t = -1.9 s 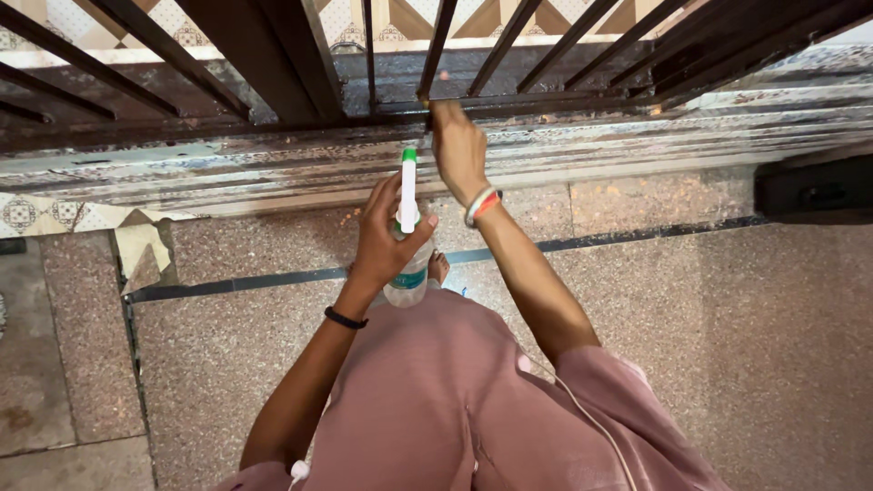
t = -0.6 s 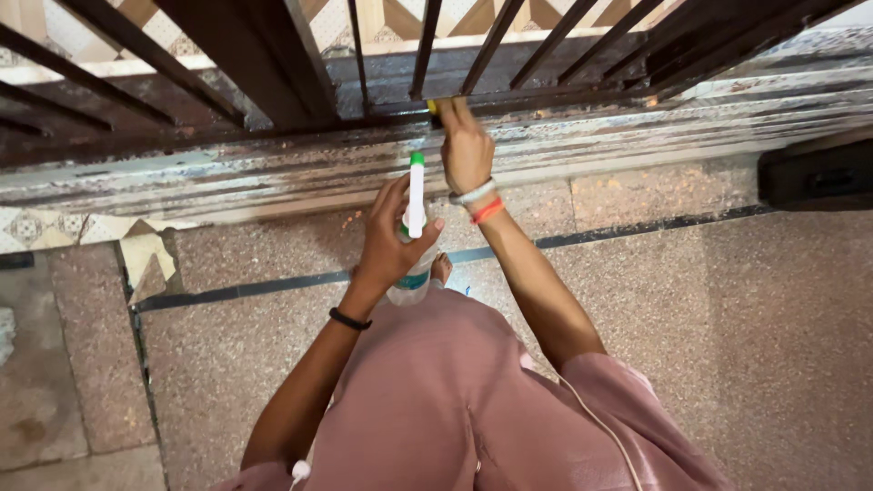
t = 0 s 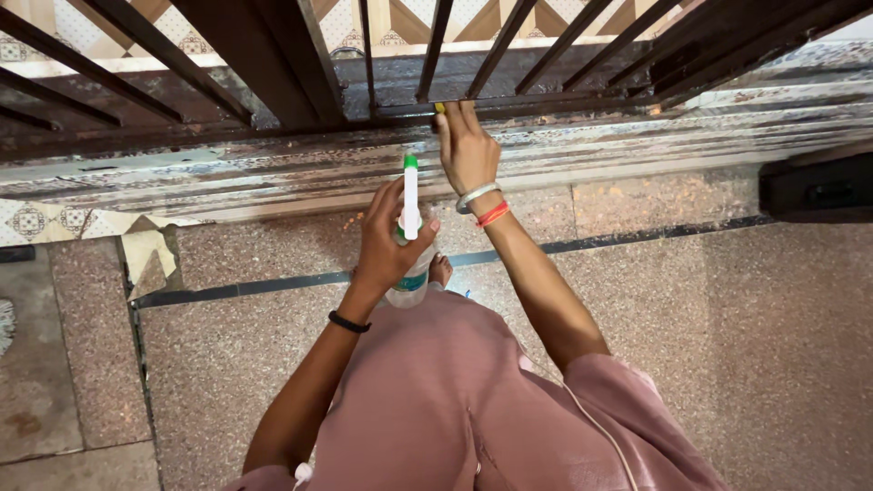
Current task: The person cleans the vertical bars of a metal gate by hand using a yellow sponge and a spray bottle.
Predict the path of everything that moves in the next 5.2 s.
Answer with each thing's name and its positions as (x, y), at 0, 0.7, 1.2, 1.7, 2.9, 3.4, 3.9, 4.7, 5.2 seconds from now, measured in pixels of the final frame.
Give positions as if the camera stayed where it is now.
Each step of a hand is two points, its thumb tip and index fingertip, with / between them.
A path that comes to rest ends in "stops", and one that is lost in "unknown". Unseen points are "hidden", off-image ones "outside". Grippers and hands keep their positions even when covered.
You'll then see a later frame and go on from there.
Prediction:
clear spray bottle with white and green nozzle: (408, 251) (410, 251) (407, 247) (409, 249) (436, 321) (523, 378) (496, 358) (403, 247) (410, 353)
yellow sponge: (441, 108) (437, 105) (439, 110) (436, 111) (433, 108) (430, 116) (424, 122) (423, 109) (425, 105)
left hand: (437, 222)/(413, 174) (438, 221)/(414, 173) (437, 218)/(411, 170) (440, 221)/(415, 172) (460, 351)/(454, 329) (491, 411)/(487, 429) (477, 390)/(473, 408) (415, 215)/(406, 166) (423, 233)/(423, 211)
right hand: (442, 121)/(447, 102) (445, 114)/(445, 102) (439, 126)/(450, 99) (432, 121)/(446, 100) (424, 119)/(442, 88) (417, 130)/(435, 90) (414, 140)/(433, 97) (437, 131)/(430, 100) (439, 125)/(434, 92)

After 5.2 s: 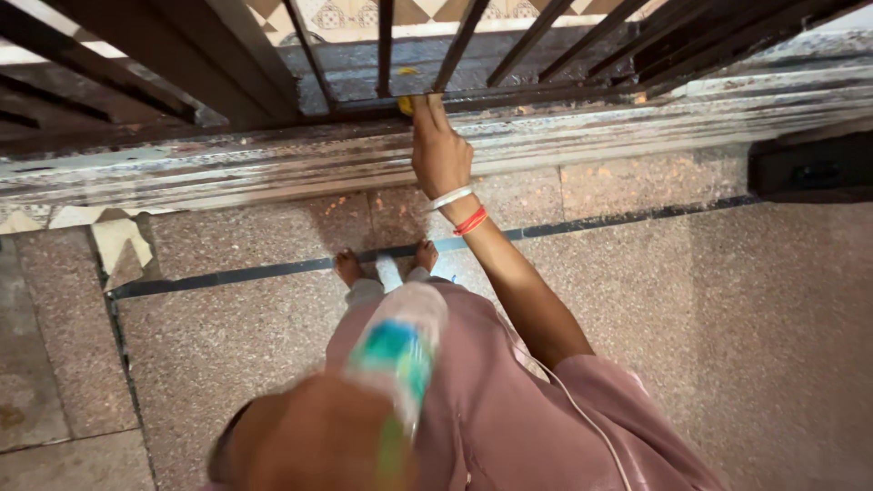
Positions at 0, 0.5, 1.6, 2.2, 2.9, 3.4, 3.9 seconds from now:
clear spray bottle with white and green nozzle: (389, 368) (397, 424) (402, 260) (380, 252) (365, 196) (366, 248) (365, 257)
yellow sponge: (406, 105) (405, 113) (406, 109) (412, 110) (446, 85) (415, 82) (429, 84)
left hand: (402, 244)/(403, 218) (320, 305)/(386, 289) (420, 216)/(406, 174) (402, 224)/(386, 172) (394, 171)/(354, 109) (383, 220)/(359, 163) (390, 229)/(364, 171)
right hand: (422, 126)/(416, 91) (423, 129)/(412, 91) (407, 120)/(401, 106) (426, 128)/(417, 102) (451, 113)/(452, 83) (431, 114)/(414, 80) (438, 123)/(426, 85)

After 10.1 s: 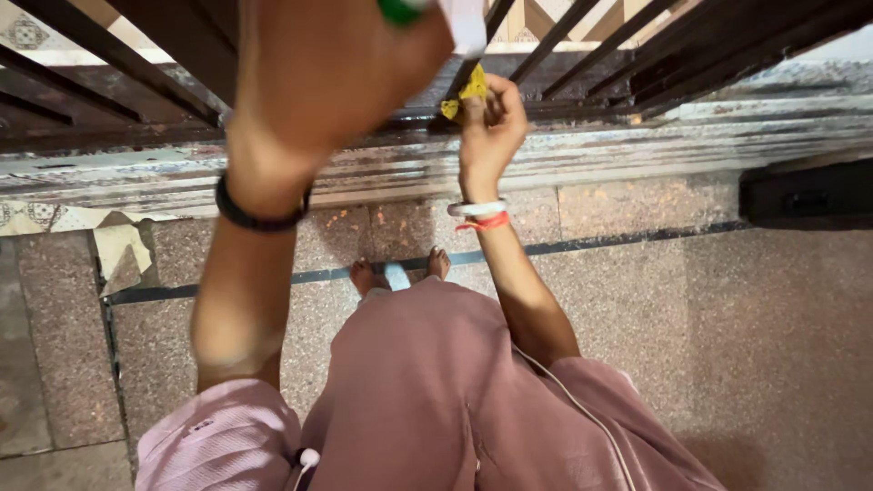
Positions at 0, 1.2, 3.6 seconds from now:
clear spray bottle with white and green nozzle: (434, 20) (583, 322) hidden
yellow sponge: (468, 90) (500, 106) (477, 85)
left hand: (416, 12)/(409, 23) (659, 317)/(631, 320) unknown
right hand: (469, 96)/(478, 82) (502, 96)/(510, 82) (484, 92)/(491, 62)

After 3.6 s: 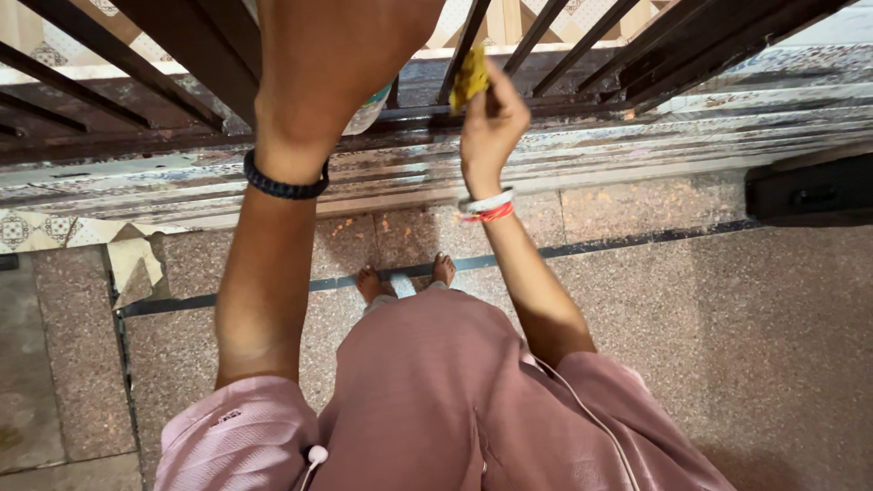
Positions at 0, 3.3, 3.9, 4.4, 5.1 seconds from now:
clear spray bottle with white and green nozzle: hidden hidden (368, 107) (367, 105) (500, 192)
right hand: (478, 84)/(485, 53) (462, 82)/(471, 60) (455, 90)/(462, 75) (467, 82)/(472, 62) (422, 145)/(427, 129)

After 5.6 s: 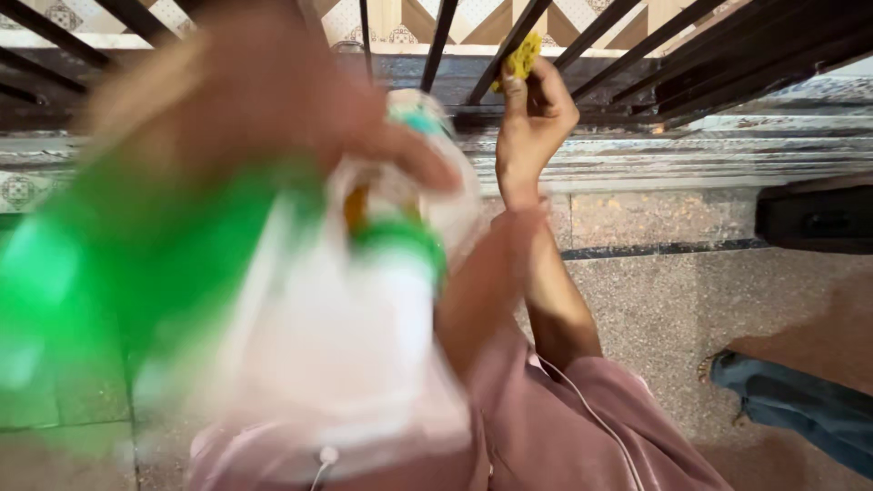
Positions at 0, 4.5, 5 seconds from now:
clear spray bottle with white and green nozzle: (396, 232) (422, 86) (432, 63)
yellow sponge: (521, 57) outside outside
left hand: (439, 240)/(419, 207) outside unknown
right hand: (516, 61)/(525, 39) (547, 12)/outside (532, 17)/(544, 1)

